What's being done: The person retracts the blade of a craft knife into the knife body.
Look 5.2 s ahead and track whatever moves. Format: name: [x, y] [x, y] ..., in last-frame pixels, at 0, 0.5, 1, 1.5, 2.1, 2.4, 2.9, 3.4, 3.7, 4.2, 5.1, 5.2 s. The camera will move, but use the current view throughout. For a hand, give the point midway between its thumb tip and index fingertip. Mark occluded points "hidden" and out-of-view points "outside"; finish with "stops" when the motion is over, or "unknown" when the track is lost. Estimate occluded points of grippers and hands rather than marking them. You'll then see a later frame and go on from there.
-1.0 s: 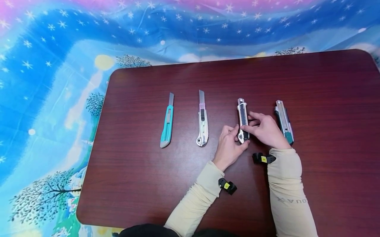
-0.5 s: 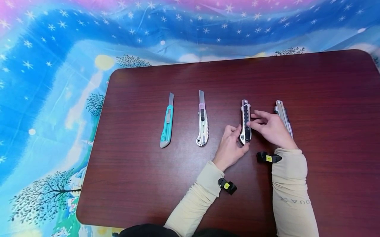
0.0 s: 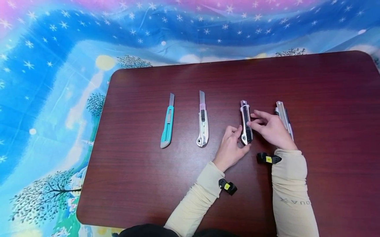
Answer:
left hand: [248, 135] [248, 135] [248, 134] [207, 119] [207, 128] [208, 128] [203, 125] [205, 129] [205, 126] [210, 126] [215, 130] [214, 129]
right hand: [253, 116] [253, 116] [257, 114] [252, 105] [214, 116] [212, 118] [209, 117] [208, 118] [211, 116] [207, 113] stops

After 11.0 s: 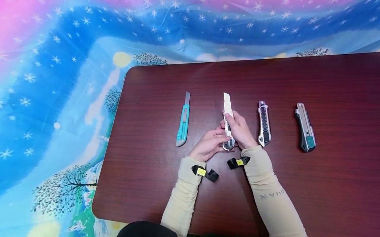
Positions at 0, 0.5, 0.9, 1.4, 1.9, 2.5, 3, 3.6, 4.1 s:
left hand: [235, 136] [232, 132] [232, 131] [230, 130] [229, 130] [228, 129] [230, 127] [228, 125] [228, 124]

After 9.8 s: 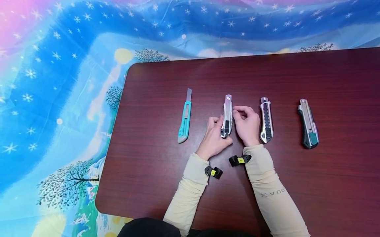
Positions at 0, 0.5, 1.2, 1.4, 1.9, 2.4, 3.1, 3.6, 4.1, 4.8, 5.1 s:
turquoise plastic craft knife: [185, 119] [185, 119] [186, 120] [188, 120] [188, 117] [214, 113] [230, 119] [238, 117] [240, 120] [238, 120] [237, 121]
left hand: [227, 126] [224, 118] [187, 117] [188, 118] [193, 116] [218, 114] [236, 123] [242, 129] [244, 131] [241, 133] [240, 132]
right hand: [236, 108] [238, 109] [239, 109] [238, 109] [239, 109] [243, 104] [230, 107] [238, 106] [238, 108] [236, 109] [234, 108]

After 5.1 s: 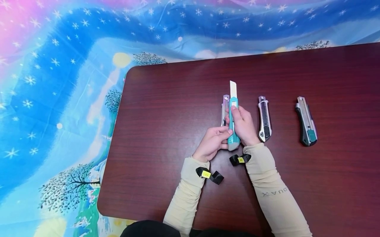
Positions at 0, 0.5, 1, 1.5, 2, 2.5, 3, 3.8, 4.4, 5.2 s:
turquoise plastic craft knife: [234, 120] [234, 120] [232, 120] [232, 120] [231, 120] [230, 120] [230, 120] [233, 116] [229, 111] [227, 112]
left hand: [238, 132] [237, 132] [236, 131] [236, 131] [236, 130] [234, 130] [234, 130] [236, 127] [232, 123] [231, 124]

